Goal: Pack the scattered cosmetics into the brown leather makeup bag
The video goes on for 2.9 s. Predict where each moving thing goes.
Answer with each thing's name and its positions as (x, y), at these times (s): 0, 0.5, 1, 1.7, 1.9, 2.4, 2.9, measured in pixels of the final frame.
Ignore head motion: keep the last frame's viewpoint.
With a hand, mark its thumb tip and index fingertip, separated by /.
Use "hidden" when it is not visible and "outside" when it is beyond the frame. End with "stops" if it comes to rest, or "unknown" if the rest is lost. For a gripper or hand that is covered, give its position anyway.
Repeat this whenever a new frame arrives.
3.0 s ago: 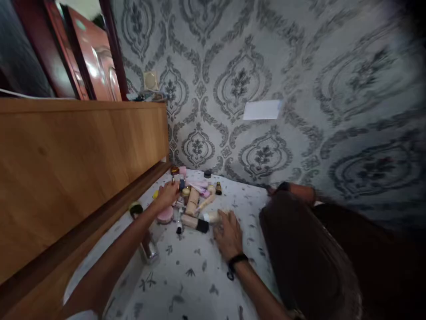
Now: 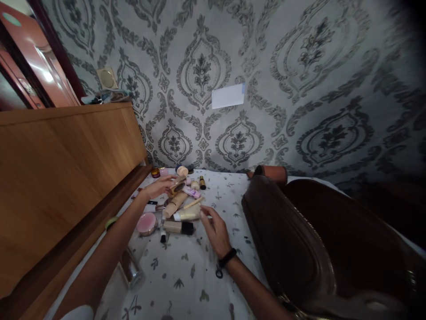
peach jar with dark blue lid: (182, 172) (182, 172) (182, 173) (199, 209) (209, 220) (406, 208) (316, 198)
square gold glitter compact: (177, 186) (189, 223) (190, 225) (201, 242) (208, 255) (216, 243) (218, 242)
left hand: (176, 184)/(181, 180) (182, 173)/(179, 167) (180, 176)/(177, 168) (189, 221)/(197, 203) (197, 233)/(204, 212) (208, 247)/(205, 225) (210, 252)/(208, 233)
right hand: (202, 213)/(199, 208) (195, 218)/(193, 212) (196, 219)/(194, 212) (198, 223)/(205, 199) (202, 230)/(210, 202) (397, 217)/(382, 179) (301, 199)/(316, 184)

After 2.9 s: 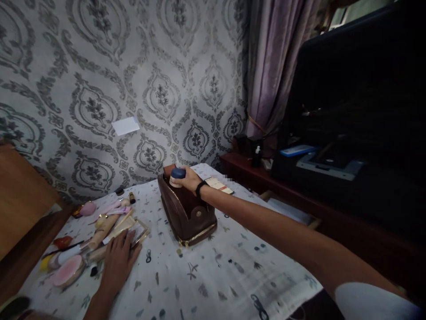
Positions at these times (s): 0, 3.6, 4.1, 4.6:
left hand: (138, 245)/(136, 232) (175, 213)/(179, 200) (174, 214)/(178, 200) (142, 217)/(140, 207)

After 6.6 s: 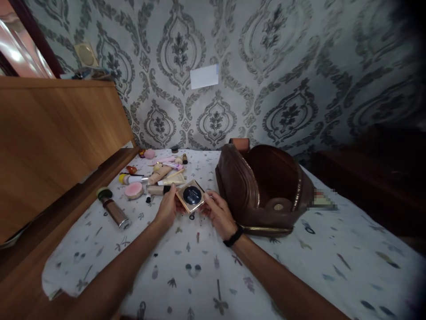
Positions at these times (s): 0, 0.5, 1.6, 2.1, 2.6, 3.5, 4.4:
square gold glitter compact: (191, 196) (181, 208) (189, 200) (194, 200) (197, 207) (236, 193) (395, 137)
left hand: (175, 184)/(187, 195) (171, 182)/(183, 196) (180, 188)/(184, 189) (182, 193)/(186, 190) (182, 202)/(188, 183) (214, 206)/(209, 167) (266, 214)/(282, 185)
right hand: (204, 194)/(202, 198) (189, 217)/(189, 197) (204, 196)/(194, 202) (206, 192)/(194, 203) (202, 200)/(198, 191) (227, 195)/(209, 184) (325, 143)/(307, 143)

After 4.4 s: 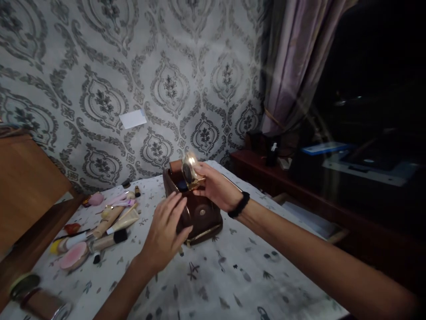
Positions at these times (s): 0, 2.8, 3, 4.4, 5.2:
square gold glitter compact: (192, 171) hidden (190, 202) hidden hidden
left hand: (187, 224)/(187, 198) (186, 234)/(193, 220) (185, 233)/(193, 219) (187, 236)/(194, 219) (156, 252)/(161, 232)
right hand: (193, 168)/(190, 167) (165, 167)/(168, 171) (182, 172)/(184, 177) unknown

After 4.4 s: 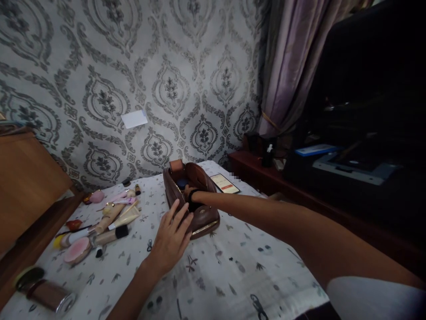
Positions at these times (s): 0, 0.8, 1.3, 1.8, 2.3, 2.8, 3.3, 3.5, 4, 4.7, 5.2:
round pink compact: (77, 251) (77, 251) (77, 251) (77, 245) (134, 236) (148, 239) (148, 241) (149, 241) (148, 243) (147, 244) (145, 242)
left hand: (187, 230)/(194, 215) (157, 245)/(162, 226) (79, 248)/(70, 241) (85, 246)/(75, 244) (122, 235)/(132, 217) (136, 235)/(154, 229) (137, 234)/(153, 230) (137, 234)/(151, 229) (135, 232)/(153, 231) (135, 233)/(150, 231) (133, 243)/(144, 229)

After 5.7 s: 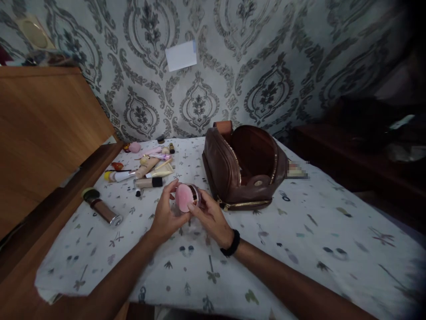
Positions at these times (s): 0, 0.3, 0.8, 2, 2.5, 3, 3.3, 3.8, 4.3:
round pink compact: (187, 197) (184, 197) (180, 198) hidden hidden (246, 178) stops
left hand: (191, 210)/(177, 180) (191, 211)/(174, 179) (191, 212)/(169, 182) (240, 196)/(253, 182) (239, 195)/(252, 181) (237, 197)/(251, 184) (235, 200)/(250, 193) (237, 205)/(247, 198) (204, 206)/(211, 200)
right hand: (189, 202)/(187, 191) (191, 200)/(186, 195) (200, 193)/(185, 189) unknown

